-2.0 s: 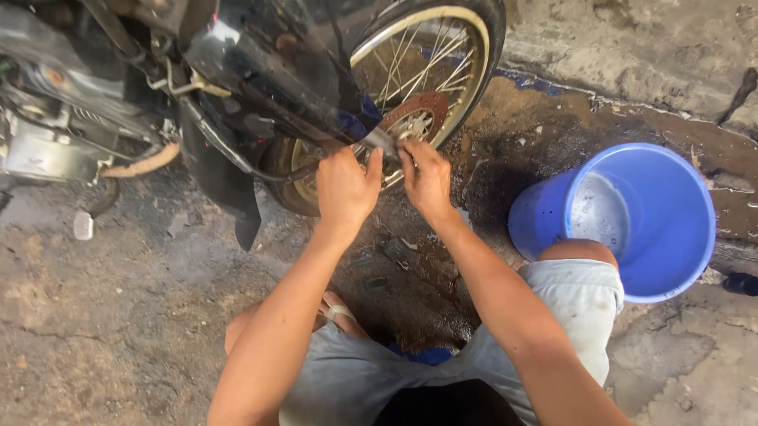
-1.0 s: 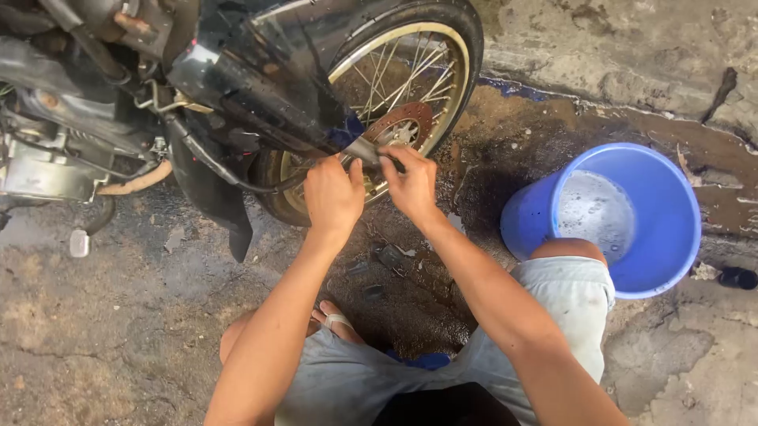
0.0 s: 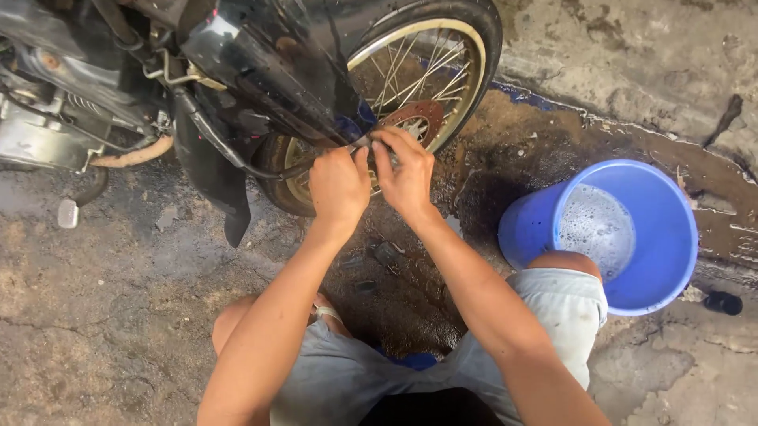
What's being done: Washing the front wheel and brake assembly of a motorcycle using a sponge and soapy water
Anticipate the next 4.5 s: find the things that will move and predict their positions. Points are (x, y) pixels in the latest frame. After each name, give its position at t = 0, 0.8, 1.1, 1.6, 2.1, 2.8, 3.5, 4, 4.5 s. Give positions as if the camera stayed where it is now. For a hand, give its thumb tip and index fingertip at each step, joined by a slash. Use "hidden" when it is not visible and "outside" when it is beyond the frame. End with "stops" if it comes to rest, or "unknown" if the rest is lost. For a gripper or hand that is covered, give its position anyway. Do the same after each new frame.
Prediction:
small grey scouring pad: (377, 142) (396, 161) (398, 161) (398, 158) (398, 160) (397, 162) (394, 162) (393, 162) hidden
right hand: (379, 143)/(376, 136) (391, 155)/(386, 150) (393, 155)/(387, 150) (394, 156)/(390, 149) (384, 152)/(379, 144) (392, 160)/(388, 152) stops

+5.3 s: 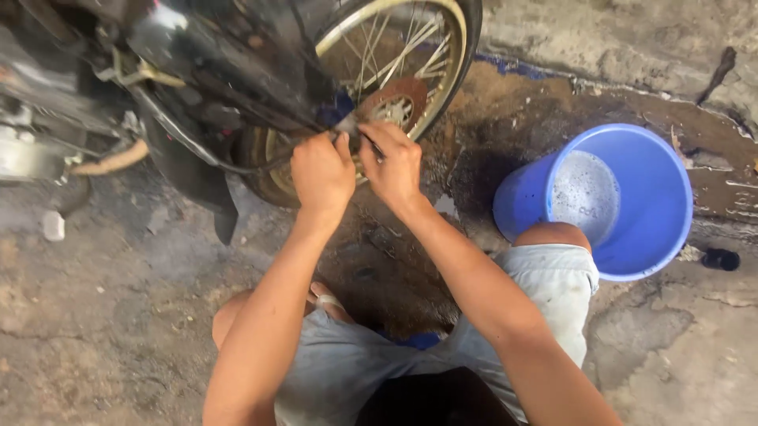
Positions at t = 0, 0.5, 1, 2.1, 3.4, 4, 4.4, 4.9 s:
small grey scouring pad: hidden (387, 146) (385, 142) hidden (445, 182) (444, 174) (433, 165) hidden
spoked motorcycle front wheel with fork: (367, 98) (367, 98) (367, 98) (386, 91) (377, 105) stops
left hand: (343, 140)/(336, 149) (342, 142)/(331, 141) (341, 141)/(330, 141) (345, 137)/(323, 142) (357, 170)/(365, 148) (368, 185)/(353, 169) (374, 167)/(375, 161) (350, 153)/(353, 155)
right hand: (366, 142)/(362, 132) (380, 148)/(375, 137) (374, 147)/(371, 136) (557, 233)/(545, 228) (382, 188)/(379, 181) (375, 179)/(379, 169) (357, 181)/(357, 176) (364, 176)/(351, 176)

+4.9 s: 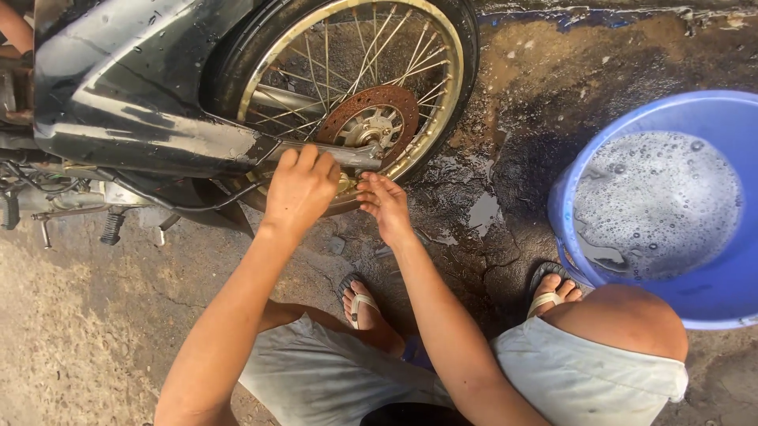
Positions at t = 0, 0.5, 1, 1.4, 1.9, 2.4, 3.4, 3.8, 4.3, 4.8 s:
small grey scouring pad: hidden hidden hidden (382, 203) (422, 216) (422, 207) stops
small dark scouring pad: (424, 237) (424, 237) (424, 237) (424, 237) (424, 237) (424, 237) (425, 220) (730, 149) hidden hidden
spoked motorcycle front wheel with fork: (354, 110) (355, 118) (364, 110) (362, 124) (342, 139) (341, 142) (348, 131) (343, 135) (346, 137) (341, 134)
left hand: (327, 165)/(332, 165) (346, 156)/(347, 161) (370, 170)/(371, 167) (363, 188)/(368, 184) (338, 191)/(334, 171) (339, 189)/(335, 174) (344, 182)/(337, 169) (337, 183)/(331, 166) (332, 187)/(324, 172) (319, 205)/(307, 181)
right hand: (372, 176)/(363, 175) (388, 165)/(381, 169) (386, 172)/(379, 164) (403, 192)/(405, 182) (450, 216)/(445, 202) (436, 238)/(434, 230) (431, 228)/(429, 226) (735, 132)/(696, 123) (632, 261)/(663, 238) (489, 202)/(490, 200)

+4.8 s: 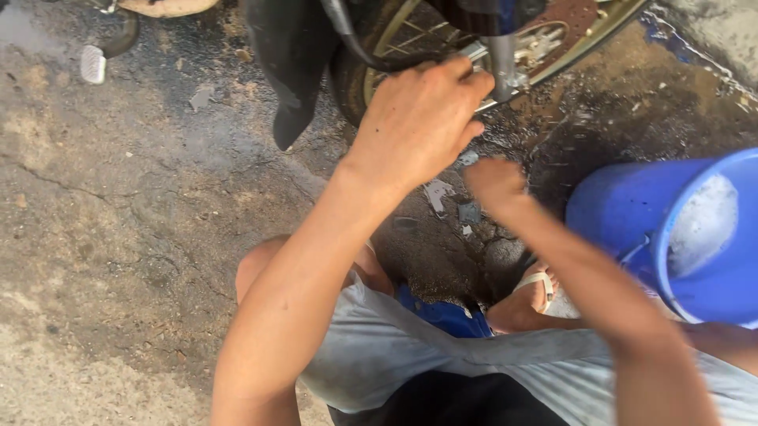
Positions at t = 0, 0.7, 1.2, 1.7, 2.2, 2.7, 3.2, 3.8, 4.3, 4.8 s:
small dark scouring pad: hidden hidden (718, 205) (713, 191) (506, 79) (496, 84) hidden hidden hidden hidden
spoked motorcycle front wheel with fork: (503, 33) (556, 8) (546, 11) (520, 10) stops
left hand: (463, 119)/(472, 78) (455, 147)/(466, 107) (481, 133)/(493, 101) (476, 82)/(467, 44) (472, 64)/(448, 52) (482, 72)/(447, 77) (482, 80)/(449, 79) (475, 76)/(445, 74) (476, 76)/(447, 87) (474, 80)/(444, 90)
right hand: (498, 176)/(496, 174) (458, 179)/(458, 161) (719, 204)/(722, 201) (697, 201)/(697, 174) (499, 97)/(514, 79) (502, 87)/(517, 63) (507, 94)/(530, 68) (496, 95)/(517, 73) (496, 99)/(515, 78) (502, 101)/(524, 80)

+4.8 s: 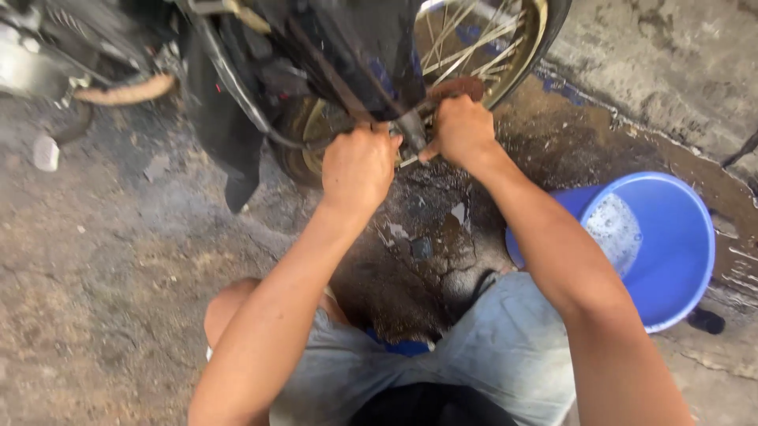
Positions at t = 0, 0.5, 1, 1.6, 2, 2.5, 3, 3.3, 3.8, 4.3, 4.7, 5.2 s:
left hand: (397, 141)/(374, 150) (390, 141)/(372, 140) (392, 144)/(374, 143) (394, 144)/(374, 137) (396, 139)/(376, 137) (392, 136)/(374, 134) (391, 132)/(376, 129) (387, 132)/(372, 126) (390, 132)/(373, 125) (386, 134)/(371, 112) (386, 137)/(372, 119) (384, 135)/(366, 113)
right hand: (429, 153)/(445, 135) (419, 155)/(437, 137) (418, 154)/(439, 141) (418, 150)/(437, 141) (412, 152)/(433, 139) (416, 148)/(436, 133) (421, 142)/(437, 130) (414, 146)/(436, 128) (424, 145)/(442, 122) (414, 145)/(443, 130) (421, 135)/(437, 115) (408, 137)/(433, 127)

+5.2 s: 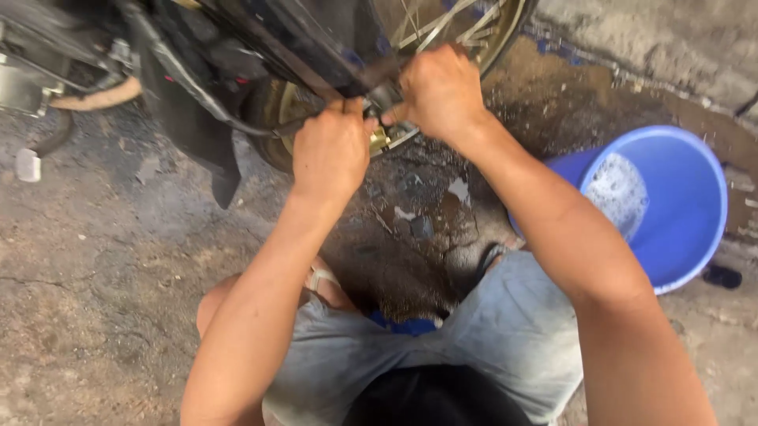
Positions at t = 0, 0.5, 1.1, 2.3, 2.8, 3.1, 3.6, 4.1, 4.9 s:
small dark scouring pad: hidden hidden hidden hidden (631, 209) (578, 181) (408, 90) (420, 124) (415, 138)
left hand: (368, 117)/(347, 96) (373, 120)/(353, 101) (372, 117)/(352, 109) (369, 120)/(351, 104) (368, 128)/(337, 109) (354, 124)/(339, 108) (364, 111)/(373, 96) (402, 117)/(414, 97) (406, 118)/(400, 120)
right hand: (396, 118)/(422, 105) (407, 126)/(419, 111) (401, 121)/(420, 106) (416, 126)/(433, 112) (636, 223)/(626, 214) (586, 232)/(581, 225) (413, 95)/(401, 76) (469, 148)/(469, 130) (471, 173)/(465, 163)

